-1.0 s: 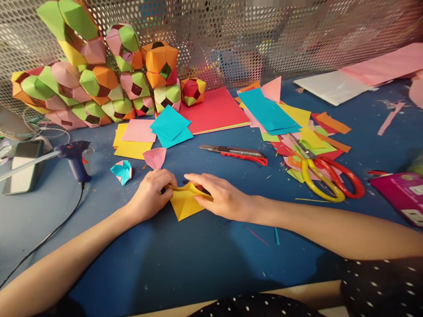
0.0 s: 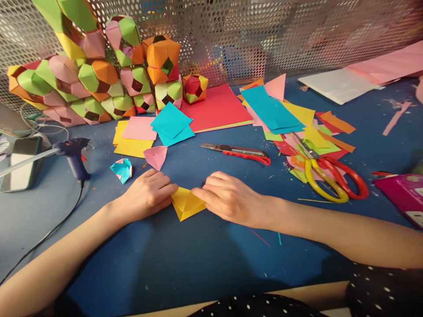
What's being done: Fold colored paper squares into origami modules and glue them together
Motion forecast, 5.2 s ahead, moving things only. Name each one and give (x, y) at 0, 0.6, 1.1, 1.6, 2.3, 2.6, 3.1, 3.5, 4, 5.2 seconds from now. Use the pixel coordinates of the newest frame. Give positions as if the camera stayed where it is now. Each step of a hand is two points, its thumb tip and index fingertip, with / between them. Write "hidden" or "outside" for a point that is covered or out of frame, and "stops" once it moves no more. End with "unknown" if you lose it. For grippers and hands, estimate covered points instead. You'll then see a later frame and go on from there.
yellow paper square: (186, 203) (187, 180) (185, 185) (188, 191) (188, 200) (191, 194) (192, 198) (188, 187) (188, 189) (189, 193)
left hand: (173, 194)/(176, 192) (176, 182)/(172, 174) (168, 182)/(171, 176) (170, 185)/(176, 177) (170, 191)/(180, 186) (176, 189)/(179, 185) (184, 191)/(180, 189) (181, 183)/(180, 177) (178, 186)/(182, 178) (178, 183)/(181, 176)
right hand: (206, 195)/(196, 197) (205, 174)/(199, 153) (202, 185)/(191, 162) (201, 185)/(190, 168) (203, 189)/(190, 186) (202, 182)/(192, 168) (199, 184)/(194, 168) (200, 180)/(196, 162) (200, 179)/(197, 163) (199, 179)/(198, 165)

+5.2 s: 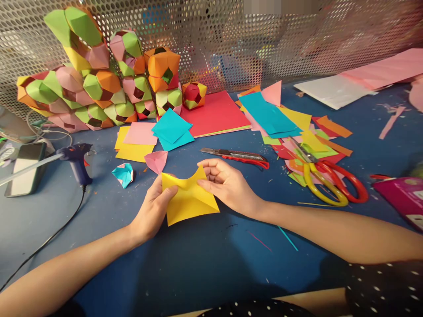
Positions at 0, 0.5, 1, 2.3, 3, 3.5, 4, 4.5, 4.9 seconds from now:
yellow paper square: (189, 197) (196, 210) (194, 207) (190, 193) (188, 196) (195, 202) (201, 212) (200, 214) (196, 212)
left hand: (178, 187)/(181, 180) (190, 197)/(193, 197) (189, 196)/(192, 197) (188, 191)/(184, 181) (186, 191)/(184, 178) (187, 194)/(188, 190) (193, 201)/(198, 200) (198, 200)/(198, 202) (196, 200)/(194, 199)
right hand: (199, 183)/(198, 169) (200, 192)/(201, 193) (201, 191)/(201, 193) (202, 182)/(196, 170) (200, 181)/(197, 170) (200, 179)/(201, 177) (201, 187)/(197, 185) (199, 194)/(199, 196) (199, 192)/(200, 195)

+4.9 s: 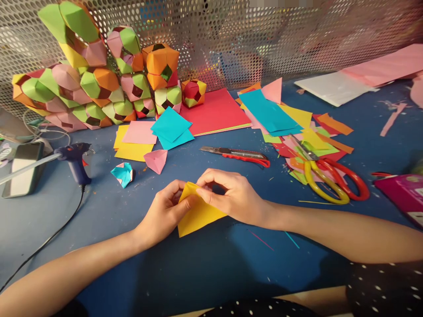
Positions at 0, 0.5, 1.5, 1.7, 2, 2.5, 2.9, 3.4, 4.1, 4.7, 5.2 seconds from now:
left hand: (196, 200)/(194, 198) (190, 193)/(187, 196) (191, 194)/(190, 197) (191, 197)/(193, 197) (187, 192)/(192, 193) (186, 195)/(193, 194) (185, 199)/(195, 192) (190, 195)/(201, 194) (189, 194)/(199, 189) (193, 194)/(201, 190) (189, 189)/(195, 183)

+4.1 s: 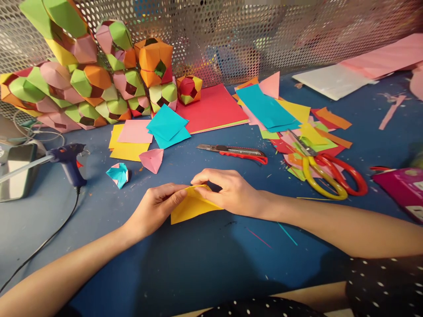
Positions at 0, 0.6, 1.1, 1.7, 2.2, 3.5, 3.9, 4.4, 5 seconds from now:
right hand: (199, 188)/(196, 189) (195, 189)/(196, 189) (196, 185)/(195, 189) (196, 187)/(193, 190) (196, 186)/(194, 194) (194, 188)/(190, 191) (198, 185)/(193, 190) (198, 186)/(193, 190) (199, 193)/(192, 197)

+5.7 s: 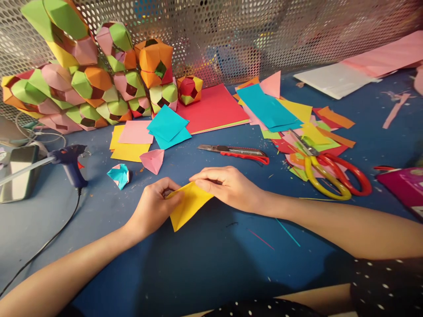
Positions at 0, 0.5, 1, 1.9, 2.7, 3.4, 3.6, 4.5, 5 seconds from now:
yellow paper square: (188, 203) (192, 213) (192, 197) (191, 214) (194, 214) (194, 208) (197, 207) (194, 213) (197, 210)
left hand: (183, 195)/(182, 197) (187, 202)/(185, 204) (184, 195)/(183, 193) (188, 201)/(181, 204) (185, 202)/(183, 201) (192, 200)/(185, 200) (191, 199)/(185, 200) (187, 195)/(189, 204) (189, 196)/(191, 202)
right hand: (198, 184)/(191, 186) (198, 190)/(197, 197) (199, 186)/(195, 184) (197, 200)/(203, 202) (199, 199)/(206, 202) (196, 200)/(205, 195) (197, 195)/(203, 190) (205, 209)/(199, 212) (195, 195)/(197, 195)

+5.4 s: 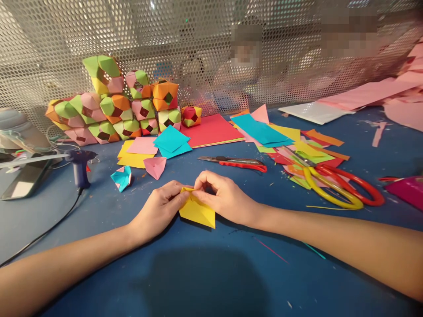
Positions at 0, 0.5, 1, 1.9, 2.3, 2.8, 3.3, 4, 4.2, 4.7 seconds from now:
yellow paper square: (196, 208) (195, 208) (194, 201) (195, 196) (192, 189) (188, 190) (186, 196) (187, 196) stops
left hand: (188, 193)/(194, 201) (187, 190)/(196, 189) (186, 188)/(190, 182) (184, 185)/(185, 189) (184, 187)/(178, 190) (190, 191)/(184, 186) (186, 192)/(188, 190) (184, 194)/(189, 187) (186, 190)/(190, 186) (185, 187)/(189, 182)
right hand: (194, 193)/(198, 194) (193, 194)/(197, 194) (195, 189)/(197, 195) (196, 182)/(197, 187) (195, 183)/(192, 176) (197, 183)/(198, 177) (201, 193)/(202, 197) (193, 187)/(194, 188) (193, 186)/(195, 187) (195, 188)/(197, 190)

